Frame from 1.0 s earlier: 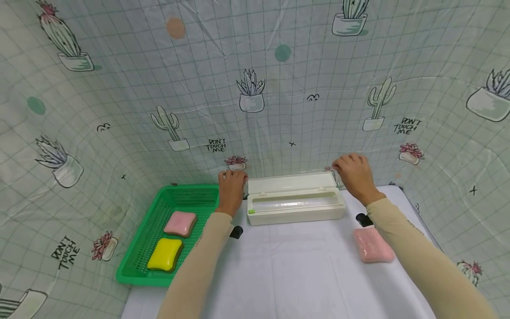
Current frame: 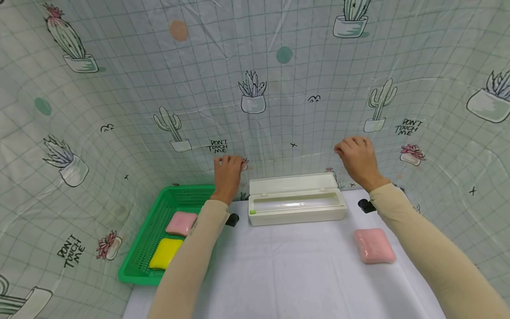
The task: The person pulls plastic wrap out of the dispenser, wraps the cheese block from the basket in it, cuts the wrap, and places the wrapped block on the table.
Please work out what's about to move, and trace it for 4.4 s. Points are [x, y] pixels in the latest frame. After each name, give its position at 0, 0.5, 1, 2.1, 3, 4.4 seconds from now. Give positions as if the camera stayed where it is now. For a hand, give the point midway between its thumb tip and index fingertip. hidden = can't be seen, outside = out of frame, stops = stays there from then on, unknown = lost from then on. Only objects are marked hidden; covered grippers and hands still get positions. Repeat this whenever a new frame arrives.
clear plastic wrap sheet: [292, 178] [292, 174] [291, 170] [292, 163] [295, 159] [304, 239]
left hand: [246, 163] [245, 157] [243, 148] [239, 131] [241, 122] [250, 267]
right hand: [337, 149] [338, 141] [340, 132] [345, 116] [353, 111] [376, 262]

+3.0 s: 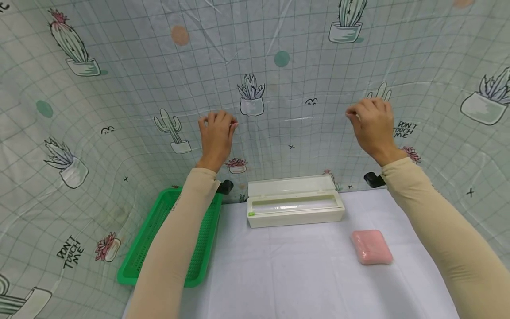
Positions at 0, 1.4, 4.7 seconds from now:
clear plastic wrap sheet: [292, 160] [301, 239] hidden
left hand: [239, 124] [248, 266] [185, 234]
right hand: [349, 113] [372, 262] unknown

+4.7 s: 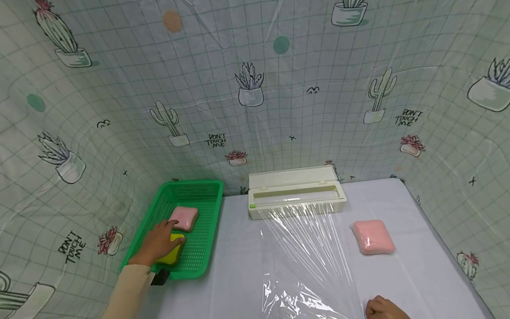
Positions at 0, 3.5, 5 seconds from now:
yellow cheese block: [170, 249] [207, 219] [302, 273]
left hand: [185, 230] [213, 223] [306, 278]

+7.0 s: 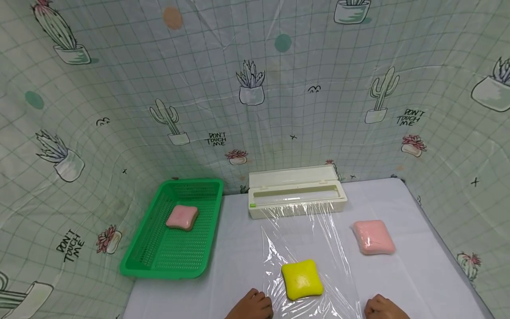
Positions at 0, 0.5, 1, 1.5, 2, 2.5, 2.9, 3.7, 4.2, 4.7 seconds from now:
clear plastic wrap sheet: [308, 261] [307, 260] [306, 254] [306, 254] [305, 253] [306, 251] [304, 247] [302, 241] [300, 235] [300, 234]
yellow cheese block: [303, 279] [303, 279] [303, 279] [303, 279] [299, 276] [299, 275] [300, 274] [302, 266] [300, 257] [297, 251]
left hand: [274, 318] [275, 309] [267, 281] [267, 276] [297, 291] [297, 285] [298, 289] [295, 269] [294, 253] [291, 243]
right hand: outside [364, 305] [355, 279] [353, 273] [316, 291] [310, 283] [311, 283] [311, 270] [307, 254] [305, 243]

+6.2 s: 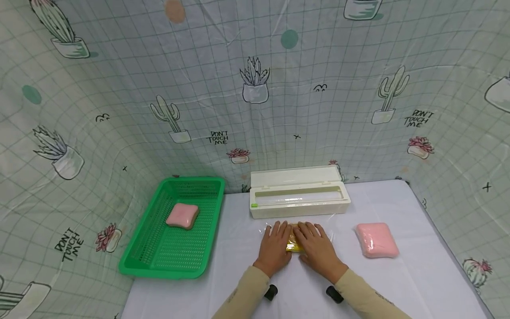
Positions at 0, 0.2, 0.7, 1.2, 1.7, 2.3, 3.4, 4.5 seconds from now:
small green slide cutter: [254, 206] [254, 206] [254, 206] [254, 206] [254, 206] [254, 206] [255, 205] [269, 205]
left hand: [291, 236] [291, 235] [290, 234] [289, 229] [258, 207] [259, 203] stops
right hand: [299, 241] [299, 238] [300, 236] [300, 235] [294, 232] [286, 225] [256, 205] [270, 203]

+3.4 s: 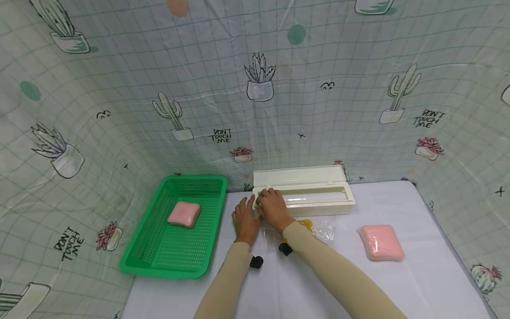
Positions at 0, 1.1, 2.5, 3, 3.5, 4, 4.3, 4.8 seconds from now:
small green slide cutter: [258, 205] [272, 205] [302, 203] [303, 203] [305, 203] [307, 202] [328, 202] [330, 202]
right hand: [259, 204] [273, 203] [301, 202] [303, 202] [304, 202] [309, 201] [329, 201] [333, 200]

